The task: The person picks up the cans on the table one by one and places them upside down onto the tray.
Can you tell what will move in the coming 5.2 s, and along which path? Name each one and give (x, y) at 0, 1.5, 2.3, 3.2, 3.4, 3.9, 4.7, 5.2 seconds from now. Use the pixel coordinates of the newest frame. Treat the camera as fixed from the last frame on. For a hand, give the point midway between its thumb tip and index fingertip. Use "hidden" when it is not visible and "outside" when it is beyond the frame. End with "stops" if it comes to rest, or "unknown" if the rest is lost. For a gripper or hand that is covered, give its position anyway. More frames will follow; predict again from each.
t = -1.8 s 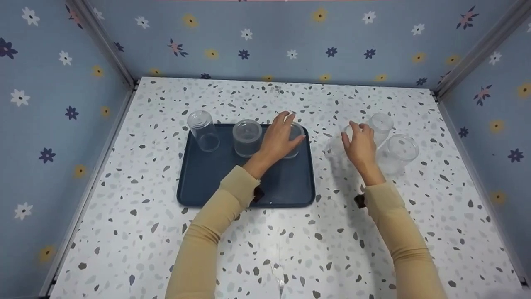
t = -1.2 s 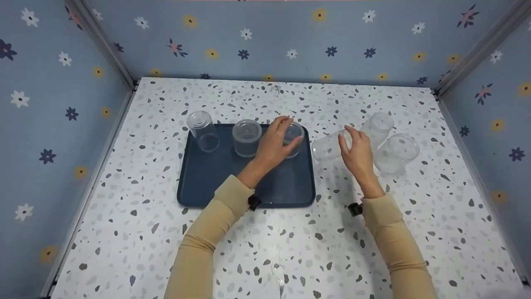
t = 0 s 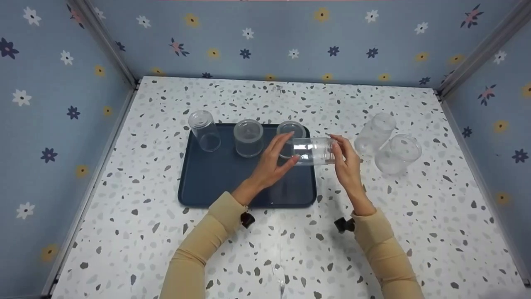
small clear plastic can: (313, 151) (294, 157) (277, 165) (257, 169) (253, 170) (244, 170) (228, 171) (218, 172)
left hand: (291, 141) (279, 150) (268, 155) (251, 158) (247, 158) (239, 159) (223, 160) (214, 161)
right hand: (326, 136) (320, 142) (340, 130) (375, 113) (375, 113) (372, 114) stops

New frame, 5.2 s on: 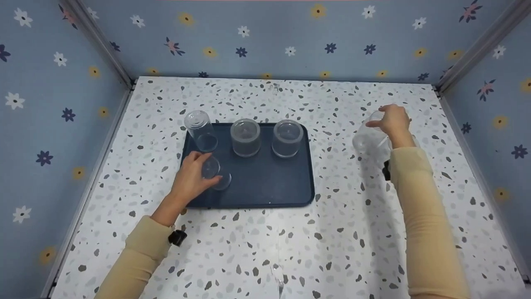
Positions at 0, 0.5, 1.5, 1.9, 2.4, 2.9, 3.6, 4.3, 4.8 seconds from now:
small clear plastic can: (215, 173) (206, 173) (197, 173) stops
tall clear plastic can with tapered neck: (372, 133) (372, 133) (372, 133) (372, 133) (372, 133) (369, 134) (357, 139) (337, 147) (320, 156)
left hand: (210, 162) (202, 161) (193, 162) (194, 162) (196, 154) (204, 149) (213, 142) (223, 140) (229, 143)
right hand: (367, 113) (367, 113) (367, 113) (368, 113) (368, 113) (367, 113) (360, 119) (347, 127) (332, 136)

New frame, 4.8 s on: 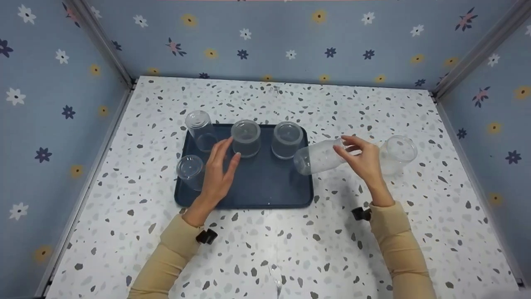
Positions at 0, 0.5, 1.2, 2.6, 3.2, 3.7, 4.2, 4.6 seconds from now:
tall clear plastic can with tapered neck: (320, 157) (306, 161) (293, 168) (281, 170) (264, 174) (255, 175) (248, 174) (243, 171)
left hand: (230, 143) (243, 150) (262, 162) (264, 163) (255, 162) (249, 163) stops
right hand: (332, 138) (320, 145) (308, 151) (305, 151) (329, 143) (355, 137) (377, 138) (389, 134)

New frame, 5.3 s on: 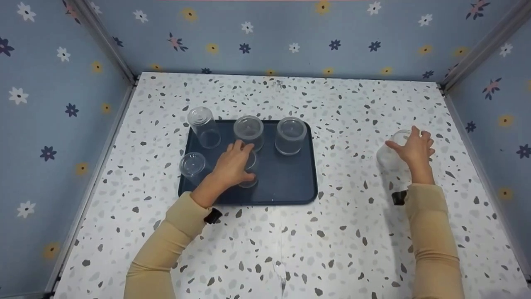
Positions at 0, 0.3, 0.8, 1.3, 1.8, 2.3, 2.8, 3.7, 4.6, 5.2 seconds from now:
wide clear plastic can: (399, 150) (399, 150) (399, 150) (394, 150) (379, 148) (364, 146) (345, 149) (324, 158) (312, 165) (310, 165)
left hand: (248, 157) (248, 157) (250, 157) (252, 149) (255, 143) (261, 139) (270, 142) (286, 149) (295, 154) (297, 155)
right hand: (393, 130) (392, 131) (393, 132) (394, 131) (383, 130) (371, 132) (356, 137) (337, 145) (328, 151) (325, 150)

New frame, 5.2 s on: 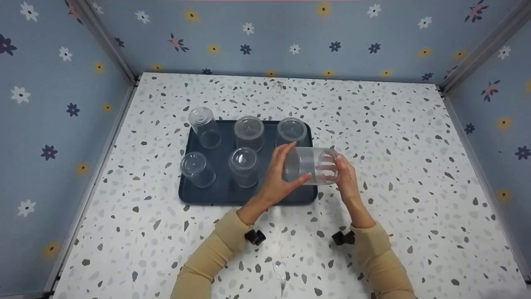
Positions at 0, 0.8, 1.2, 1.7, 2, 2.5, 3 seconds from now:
wide clear plastic can: (310, 165) (307, 168) (302, 169) (293, 170) stops

